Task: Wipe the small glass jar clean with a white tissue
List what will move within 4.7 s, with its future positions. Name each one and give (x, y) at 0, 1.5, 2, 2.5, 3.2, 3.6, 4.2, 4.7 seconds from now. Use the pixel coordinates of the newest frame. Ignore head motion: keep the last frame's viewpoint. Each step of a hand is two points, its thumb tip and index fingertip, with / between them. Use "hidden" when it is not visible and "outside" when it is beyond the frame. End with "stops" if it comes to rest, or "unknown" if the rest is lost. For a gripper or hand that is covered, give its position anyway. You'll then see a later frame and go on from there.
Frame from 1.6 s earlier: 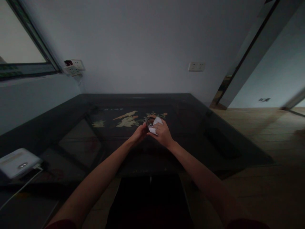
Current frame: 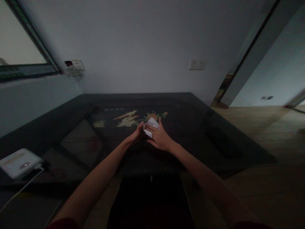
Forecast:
left hand: (144, 122)/(152, 128) (144, 121)/(152, 125) (144, 121)/(154, 127) (143, 121)/(153, 126) (142, 121)/(149, 121) (143, 122)/(151, 122) stops
right hand: (147, 141)/(142, 131) (147, 138)/(143, 127) (148, 138)/(142, 131) (147, 136)/(144, 125) (147, 137)/(144, 127) (143, 138)/(143, 124) (144, 139)/(142, 126) (147, 133)/(146, 122)

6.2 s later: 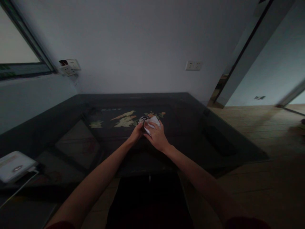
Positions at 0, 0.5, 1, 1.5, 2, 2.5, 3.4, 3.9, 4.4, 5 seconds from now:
small glass jar: (146, 124) (147, 125) (147, 126) (146, 121) (150, 127) (145, 121) (155, 119) (157, 120) (157, 120) (155, 123)
white tissue: (152, 123) (153, 125) (151, 126) (168, 118) (161, 125) (152, 118) (141, 115) (143, 116) (147, 118) (147, 119)
left hand: (142, 122)/(149, 120) (144, 123)/(149, 120) (143, 121)/(150, 121) (142, 119)/(147, 119) (142, 127)/(154, 126) (139, 120)/(148, 118) (141, 119)/(144, 115) (146, 123)/(143, 117) (147, 123)/(149, 118) (147, 123)/(148, 115)
right hand: (144, 135)/(142, 124) (145, 134)/(143, 124) (147, 136)/(140, 127) (169, 117)/(166, 116) (159, 122)/(160, 116) (157, 120)/(159, 111) (152, 127)/(158, 114) (153, 127)/(160, 114) (152, 127)/(160, 113) (149, 128)/(157, 116)

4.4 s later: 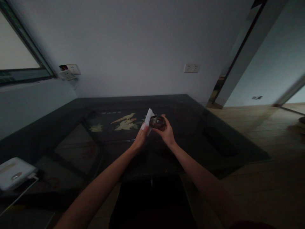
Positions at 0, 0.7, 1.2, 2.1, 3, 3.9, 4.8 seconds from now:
right hand: (153, 129)/(161, 115) (150, 131)/(158, 118) (149, 134)/(157, 120) (149, 133)/(157, 118) stops

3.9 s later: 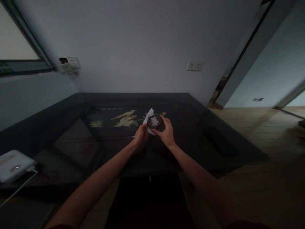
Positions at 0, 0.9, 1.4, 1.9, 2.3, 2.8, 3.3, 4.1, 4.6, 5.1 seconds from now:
left hand: (148, 124)/(152, 121) (146, 120)/(152, 117) (147, 121)/(151, 115) unknown
right hand: (151, 129)/(158, 115) (151, 128)/(158, 115) (150, 129)/(160, 113) (155, 125)/(164, 112) (152, 128)/(159, 114) (155, 126)/(165, 112) (152, 129)/(159, 114) (150, 133)/(154, 118) (153, 129)/(158, 115) (156, 125)/(162, 114)

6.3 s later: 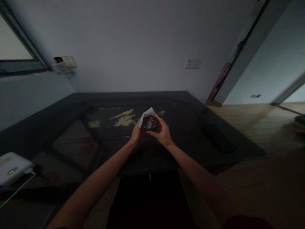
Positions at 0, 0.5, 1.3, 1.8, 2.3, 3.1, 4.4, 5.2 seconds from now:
small glass jar: (151, 124) (159, 120) (153, 123) (153, 124) (150, 125) (154, 124) (151, 127) (154, 122)
white tissue: (147, 116) (151, 121) (148, 123) (148, 119) (147, 121) hidden (147, 120) (147, 122)
left hand: (144, 120)/(146, 116) (149, 124)/(151, 117) (146, 121)/(151, 119) (144, 120)/(148, 118) (146, 122)/(150, 120) unknown
right hand: (147, 132)/(154, 115) (154, 124)/(161, 112) (150, 130)/(155, 115) (149, 132)/(156, 116) (151, 126)/(154, 117) (149, 131)/(155, 115) (148, 134)/(152, 118) (152, 128)/(158, 116)

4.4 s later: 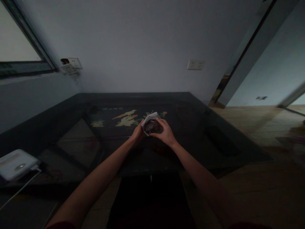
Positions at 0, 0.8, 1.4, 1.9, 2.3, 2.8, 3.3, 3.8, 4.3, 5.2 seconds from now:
small glass jar: (153, 127) (156, 123) (156, 121) (158, 122) (154, 126) (153, 124) (155, 123) (152, 127) (156, 124) (156, 124)
left hand: (146, 120)/(150, 120) (148, 121)/(152, 119) (148, 121)/(152, 119) (152, 122)/(155, 118) (146, 120)/(151, 119) (146, 120)/(153, 118) (148, 122)/(152, 119) (145, 119)/(151, 118) (147, 121)/(151, 119) (148, 122)/(151, 121)
right hand: (150, 134)/(154, 119) (154, 128)/(160, 117) (155, 126)/(161, 114) (153, 128)/(163, 114) (150, 133)/(156, 117) (150, 132)/(156, 116) (152, 130)/(159, 116) (149, 134)/(153, 119) (151, 130)/(158, 116) (153, 132)/(159, 114)

